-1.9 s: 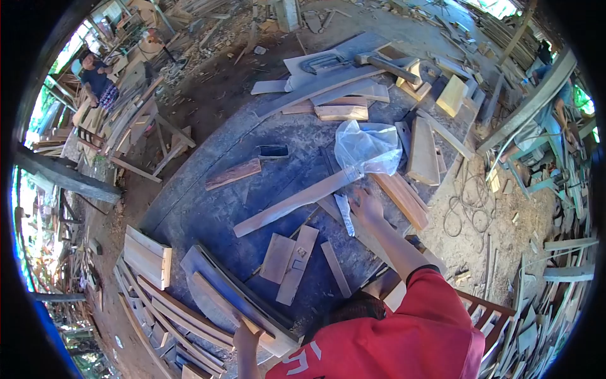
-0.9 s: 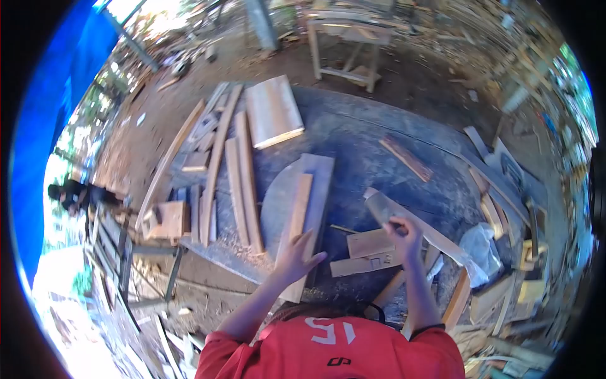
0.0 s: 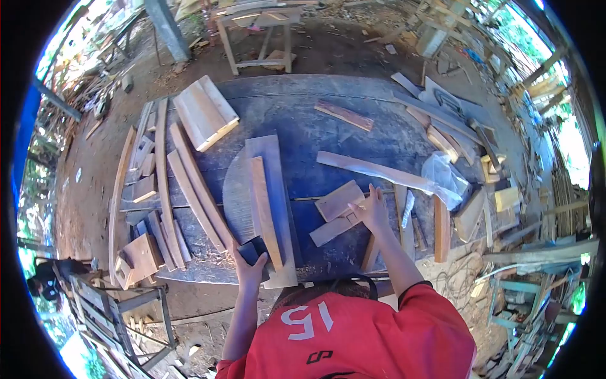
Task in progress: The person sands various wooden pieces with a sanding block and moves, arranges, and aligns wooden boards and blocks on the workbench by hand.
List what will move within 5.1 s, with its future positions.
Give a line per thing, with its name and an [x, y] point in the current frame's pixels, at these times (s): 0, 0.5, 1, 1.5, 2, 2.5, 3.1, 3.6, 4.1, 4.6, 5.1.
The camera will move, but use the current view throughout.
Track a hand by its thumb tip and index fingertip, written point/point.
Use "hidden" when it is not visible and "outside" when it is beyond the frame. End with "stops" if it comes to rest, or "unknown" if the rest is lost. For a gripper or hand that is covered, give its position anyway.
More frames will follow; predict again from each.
dark sandpaper sleeve (sanding block): [252, 251] [264, 239] [270, 243] [276, 246] [266, 251] [256, 256] [192, 256] [137, 218] [129, 213] [137, 192] [212, 229]
reddish-brown rectangular wood block: [370, 253] [373, 240] [303, 246] [296, 248] [291, 260] [314, 234] [367, 208] stops
small pale wood block: [151, 121] [151, 121] [151, 121] [151, 121] [151, 121] [151, 121] [151, 121] [151, 121] [138, 121] [130, 168] [212, 232]
left hand: [264, 256]/[235, 242] [277, 246]/[246, 229] [298, 243]/[263, 220] [278, 247]/[265, 229] [280, 253]/[284, 243] [256, 248]/[254, 242] [189, 249]/[193, 247] [143, 222]/[142, 218] [133, 216]/[139, 213] [136, 191]/[142, 188] [202, 228]/[213, 220]
right hand: [352, 205]/[374, 186] [372, 237]/[385, 233] [307, 241]/[303, 226] [297, 242]/[296, 228] [289, 249]/[284, 241] [318, 225]/[316, 216] [358, 168]/[361, 157] [152, 125]/[159, 113] [135, 121]/[142, 122] [127, 167]/[133, 157] [215, 250]/[217, 223]

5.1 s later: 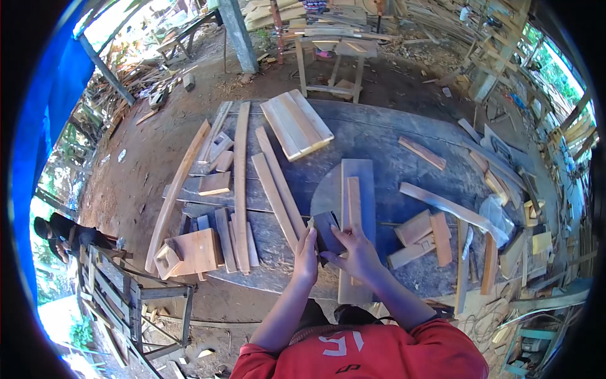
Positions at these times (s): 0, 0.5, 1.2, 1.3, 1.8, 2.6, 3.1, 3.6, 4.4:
dark sandpaper sleeve (sanding block): [327, 233] [360, 270] [357, 275] [357, 274] [358, 274] [367, 270] [389, 265] [364, 253] [333, 260]
short narrow wooden strip: [355, 213] [355, 213] [354, 232] [354, 231] [356, 228] [355, 219] [323, 236] [282, 239] [315, 230]
medium curved wooden slat: [276, 204] [276, 204] [276, 204] [276, 204] [276, 204] [276, 204] [276, 204] [258, 206] [258, 205]
longer curved wooden slat: [281, 186] [281, 186] [281, 186] [281, 186] [281, 186] [281, 186] [281, 186] [274, 191] [270, 203]
left hand: [310, 231]/[317, 226] [350, 272]/[347, 259] [358, 297]/[341, 268] [360, 291]/[342, 263] [366, 290]/[351, 262] [360, 221]/[337, 205] [328, 223]/[307, 215] [286, 233]/[266, 218] [316, 219]/[296, 204]
right hand: [327, 254]/[335, 228] [357, 273]/[373, 250] [351, 274]/[368, 251] [352, 273]/[368, 250] [354, 272]/[369, 249] [363, 274]/[374, 250] [387, 265]/[396, 242] [362, 254]/[375, 231] [331, 261]/[344, 238]

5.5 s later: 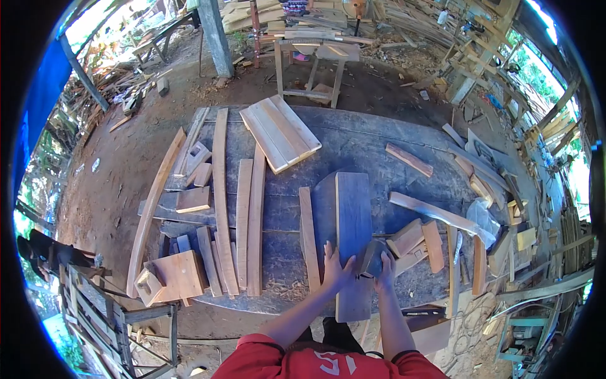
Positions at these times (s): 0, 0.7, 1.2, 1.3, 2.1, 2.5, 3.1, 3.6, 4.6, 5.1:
dark sandpaper sleeve (sanding block): [373, 259] [382, 274] [394, 270] [398, 268] [439, 248] [409, 260] [366, 255] [334, 247] [395, 260] [374, 250]
short narrow wooden strip: [309, 238] [309, 238] [309, 238] [309, 238] [309, 238] [309, 238] [330, 223] [329, 221] [325, 231] [322, 230]
wide thick curved plank: [353, 242] [369, 258] [375, 257] [377, 257] [422, 239] stops
left hand: [354, 257]/[339, 244] [350, 299]/[334, 289] [371, 299]/[352, 299] [375, 296]/[354, 297] [421, 273]/[403, 278] [336, 284]/[307, 267] [346, 274]/[325, 251] [344, 273]/[324, 251] [330, 278]/[316, 268] [319, 266]/[295, 261]
right hand: [383, 253]/[379, 246] [393, 270]/[385, 262] [407, 266]/[398, 260] [410, 265]/[400, 259] [450, 247]/[445, 243] [416, 254]/[424, 241] [365, 252]/[378, 234] [329, 244]/[338, 223] [401, 255]/[407, 245] [380, 244]/[381, 235]

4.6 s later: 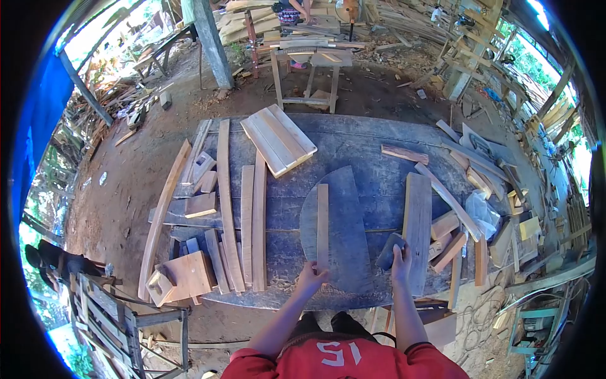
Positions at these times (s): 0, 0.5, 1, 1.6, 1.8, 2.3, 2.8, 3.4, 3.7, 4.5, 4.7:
dark sandpaper sleeve (sanding block): [390, 252] [370, 244] [368, 238] [353, 242] [359, 238] [359, 237] [365, 237] [370, 238] [368, 235] [378, 226] [369, 224]
short narrow wooden strip: [323, 227] [321, 228] [323, 228] [318, 230] [315, 229] [314, 222] [310, 224] [284, 234] [263, 223] stops
dark half-round board: [339, 227] [339, 227] [339, 227] [339, 227] [339, 227] [339, 227] [339, 227] [339, 227] [335, 231] [337, 232] [314, 230]
left hand: [328, 271]/[316, 263] [319, 261]/[297, 258] [325, 259]/[302, 256] [322, 266]/[304, 259] [318, 265]/[301, 256] [320, 258]/[306, 257] [316, 263]/[302, 261] [301, 269]/[288, 263] [320, 254]/[300, 245] [313, 234]/[303, 241] [284, 226]/[287, 233]
right hand: [395, 246]/[402, 237] [375, 237]/[377, 229] [374, 231]/[374, 224] [356, 236]/[361, 226] [363, 233]/[369, 222] [366, 230]/[368, 226] [376, 230]/[371, 230] [380, 230]/[375, 228] [378, 228]/[374, 225] [387, 218]/[376, 218] [378, 218]/[363, 219]

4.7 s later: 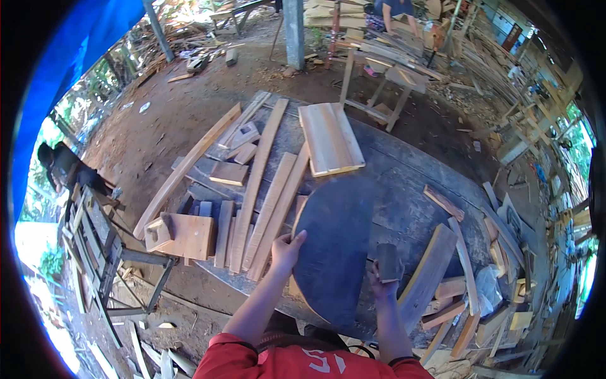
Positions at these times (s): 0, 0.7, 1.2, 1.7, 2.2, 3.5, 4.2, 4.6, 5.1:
dark sandpaper sleeve (sanding block): [387, 262] [323, 214] [329, 216] [334, 234] [335, 241] [333, 254] stops
short narrow wooden strip: [299, 210] [299, 210] [299, 210] [299, 210] [299, 210] [289, 243] [272, 207] [248, 173] [245, 174]
dark half-round board: [333, 248] [235, 159] [239, 160] [240, 161] [243, 163] [284, 151] [366, 212] stops
left hand: [305, 232]/[304, 239] [208, 152]/[214, 157] [215, 155]/[208, 167] [216, 158]/[209, 166] [218, 165]/[214, 170] [250, 137]/[244, 145] [348, 201]/[335, 203] [339, 210]/[337, 203] [231, 202]/[233, 200]
right hand: [398, 260]/[383, 255] [345, 221]/[332, 214] [351, 222]/[339, 216] [355, 239]/[344, 232] [354, 243]/[349, 240] [289, 267]/[303, 247] [281, 258]/[288, 237] [248, 192]/[258, 180] [243, 196]/[254, 180]

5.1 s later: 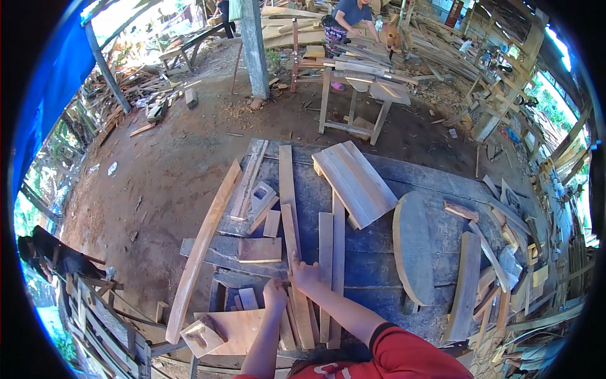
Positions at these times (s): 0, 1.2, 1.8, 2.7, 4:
short narrow wooden strip: [293, 254] [252, 218] [232, 215] [230, 218] [266, 230]
left hand: [280, 284]/[280, 280] [262, 254]/[248, 251] [231, 249]/[220, 241] [226, 251]/[216, 243] [234, 238]/[232, 229]
right hand: [290, 274]/[295, 252] [298, 266]/[297, 255] [299, 267]/[297, 257] [299, 269]/[296, 259] [313, 262]/[311, 253]

